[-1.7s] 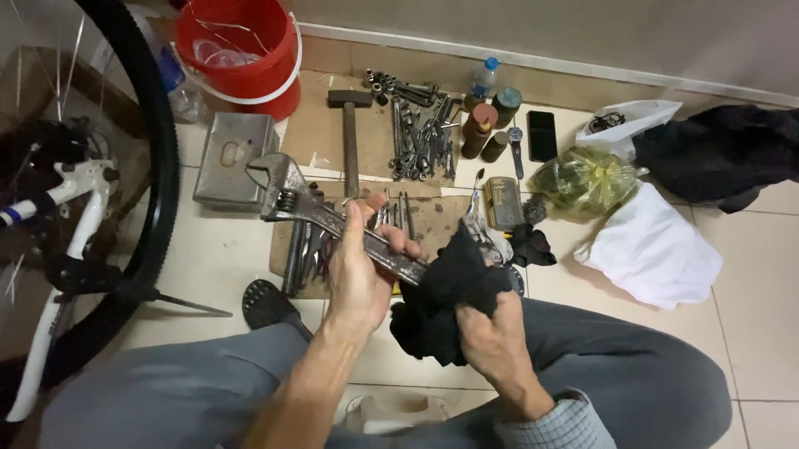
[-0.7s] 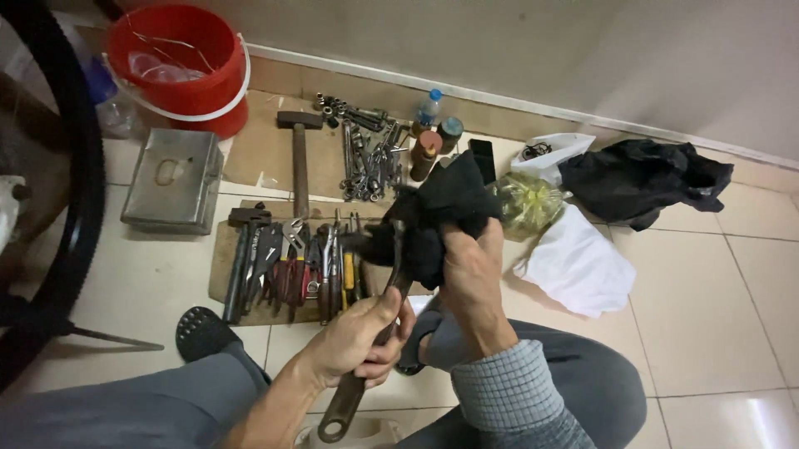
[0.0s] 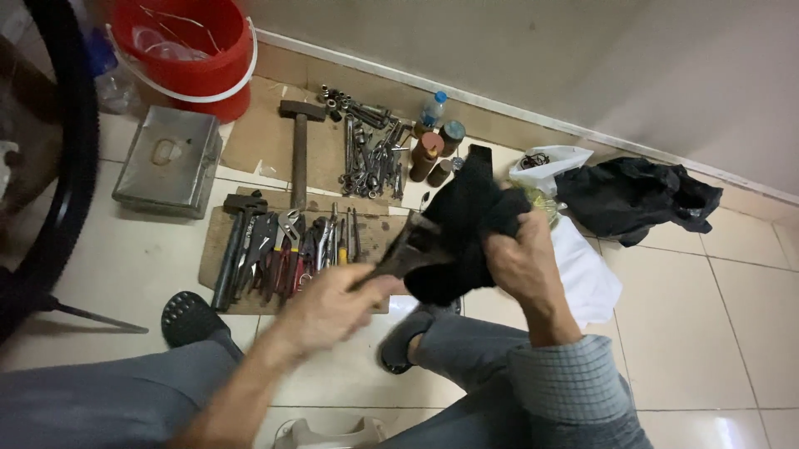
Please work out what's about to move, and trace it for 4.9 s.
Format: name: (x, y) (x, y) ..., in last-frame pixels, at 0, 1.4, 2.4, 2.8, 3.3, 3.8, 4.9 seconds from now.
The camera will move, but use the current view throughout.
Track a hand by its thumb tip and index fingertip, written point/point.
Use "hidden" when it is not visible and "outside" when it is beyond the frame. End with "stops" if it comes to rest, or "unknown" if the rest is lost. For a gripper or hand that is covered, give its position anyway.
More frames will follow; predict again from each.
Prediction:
large adjustable wrench: (358, 292) (357, 305) (356, 310) (384, 313) (383, 298) (371, 297) (384, 342)
black cleaning rag: (467, 231) (451, 250) (441, 258) (447, 239) (484, 245) (477, 237) (438, 243)
left hand: (396, 278)/(382, 312) (381, 298)/(368, 324) (382, 300)/(365, 328) (402, 302)/(393, 334) (403, 284)/(389, 319) (393, 278)/(384, 316) (408, 290)/(397, 341)
right hand: (481, 228)/(472, 230) (463, 247)/(462, 246) (454, 256)/(463, 262) (460, 253)/(460, 245) (508, 226)/(491, 210) (485, 236)/(490, 208) (436, 269)/(455, 228)

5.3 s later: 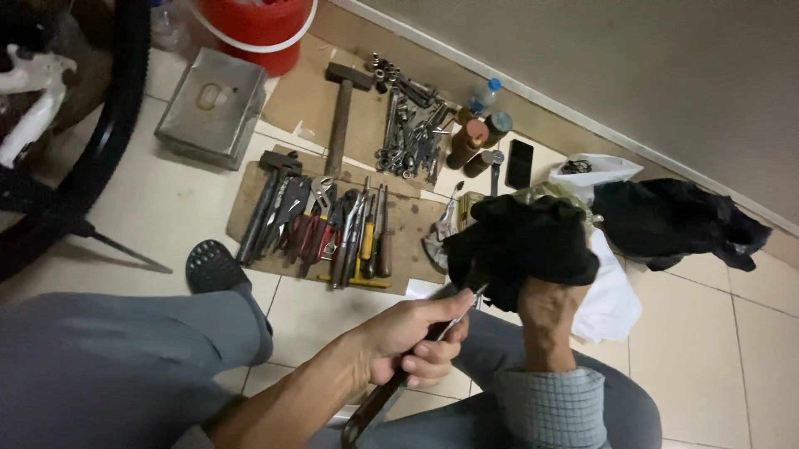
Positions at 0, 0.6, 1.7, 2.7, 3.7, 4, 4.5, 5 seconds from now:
large adjustable wrench: (437, 334) (432, 320) (430, 324) (434, 320) (430, 317) (439, 303) (419, 275) (423, 283)
black cleaning rag: (522, 247) (553, 240) (490, 235) (516, 223) (524, 237) (554, 221) (466, 243) (505, 257)
left hand: (469, 291)/(449, 338) (462, 277)/(443, 323) (465, 287)/(447, 323) (468, 277)/(444, 321) (463, 276)/(463, 329) (468, 288)/(460, 315) (440, 268)/(433, 272) (458, 276)/(441, 288)
right hand: (528, 242)/(529, 234) (535, 257)/(541, 245) (478, 233)/(494, 217) (528, 200)/(543, 167) (513, 228)/(517, 197) (523, 228)/(538, 174) (485, 263)/(511, 189) (504, 223)/(517, 193)

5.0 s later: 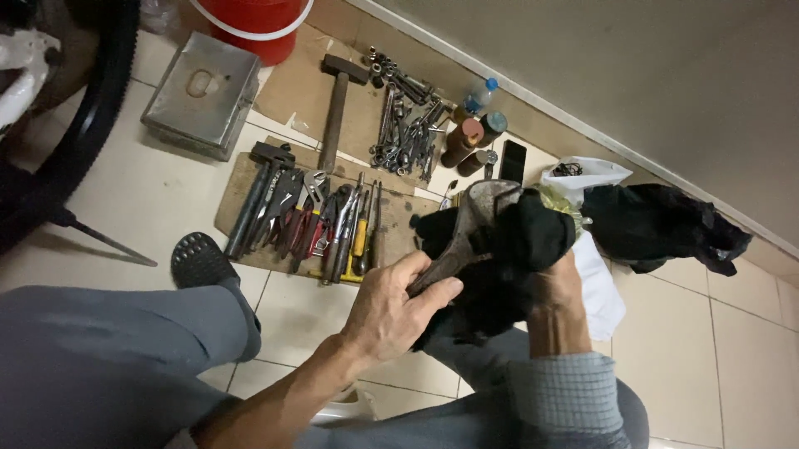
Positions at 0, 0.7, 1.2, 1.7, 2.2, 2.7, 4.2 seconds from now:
large adjustable wrench: (418, 287) (435, 294) (436, 294) (423, 290) (423, 289) (421, 276) (431, 266)
black cleaning rag: (502, 262) (527, 238) (534, 241) (513, 238) (501, 240) (491, 269) (464, 260)
left hand: (454, 281)/(436, 292) (469, 295)/(447, 308) (472, 303)/(441, 312) (458, 284)/(433, 283) (453, 283)/(431, 272) (457, 275)/(426, 291) (446, 265)/(445, 276)
right hand: (502, 227)/(516, 197) (486, 272)/(494, 251) (483, 279)/(489, 257) (479, 276)/(484, 253) (480, 273)/(482, 250) (480, 283)/(479, 257) (500, 278)/(482, 247)

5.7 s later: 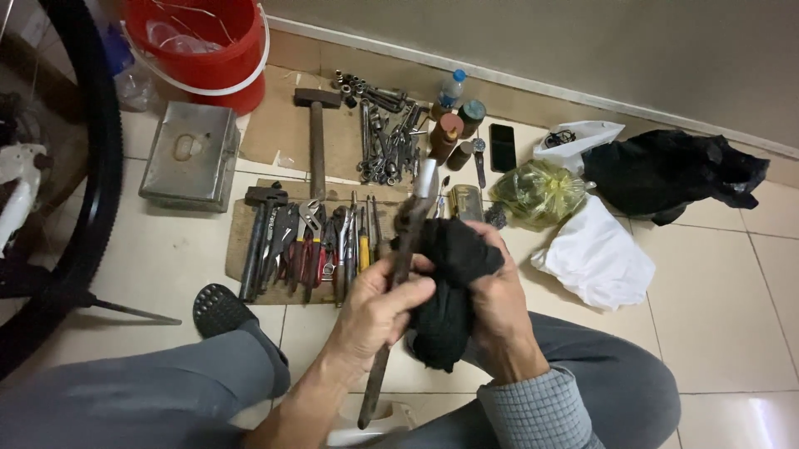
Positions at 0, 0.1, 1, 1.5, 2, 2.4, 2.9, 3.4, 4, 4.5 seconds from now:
large adjustable wrench: (396, 284) (389, 286) (412, 264) (407, 262) (406, 263) stops
black cleaning rag: (447, 284) (445, 288) (403, 358) (399, 362) stops
left hand: (431, 285)/(428, 266) (414, 271)/(425, 261) (401, 217)/(405, 253) (415, 207)/(418, 204) (405, 196)/(411, 198) (404, 192)/(418, 209) (407, 196)/(414, 207) (406, 196)/(403, 226) (409, 207)/(409, 201) (403, 203)/(406, 211)
right hand: (455, 254)/(461, 218) (446, 266)/(457, 216) (376, 333)/(380, 319) (377, 332)/(381, 311) (378, 336)/(382, 321) (377, 336)/(386, 330) (379, 336)/(382, 318) (375, 338)/(379, 323) (377, 338)/(378, 319) (374, 339)/(385, 332)

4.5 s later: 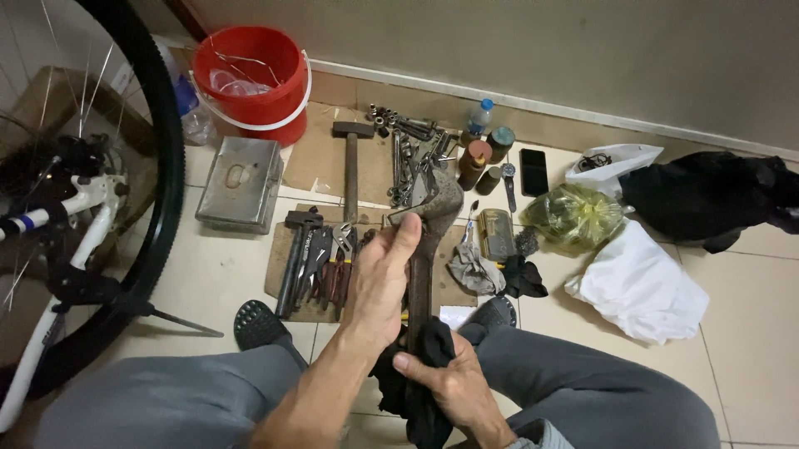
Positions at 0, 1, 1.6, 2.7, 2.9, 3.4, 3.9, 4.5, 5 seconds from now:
right hand: (394, 355)/(405, 349) (395, 356)/(403, 350) (394, 356)/(401, 348) (395, 357)/(398, 341) (393, 357)/(408, 356) (392, 358)/(400, 351) (393, 359)/(400, 351) (393, 360)/(417, 366) (390, 360)/(396, 352)

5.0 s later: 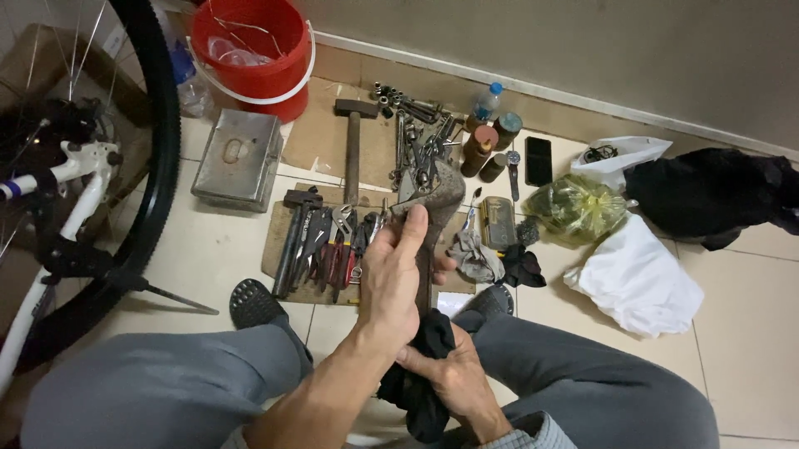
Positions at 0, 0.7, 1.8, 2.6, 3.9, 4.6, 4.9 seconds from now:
large adjustable wrench: (423, 282) (425, 281) (421, 280) (427, 283) (420, 328) (428, 300) (425, 309)
black cleaning rag: (421, 378) (422, 377) (420, 377) (422, 379) (465, 262) (478, 266) (478, 290)
left hand: (419, 209)/(429, 224) (426, 217)/(424, 223) (410, 215)/(424, 235) (424, 219)/(438, 230) (458, 307)/(446, 306) (457, 277)/(460, 275) (455, 287)/(453, 277)
right hand: (394, 346)/(399, 338) (395, 344)/(413, 346) (393, 348)/(403, 344) (398, 350)/(418, 352) (467, 234)/(466, 209) (480, 259)/(492, 213) (484, 253)/(500, 211)

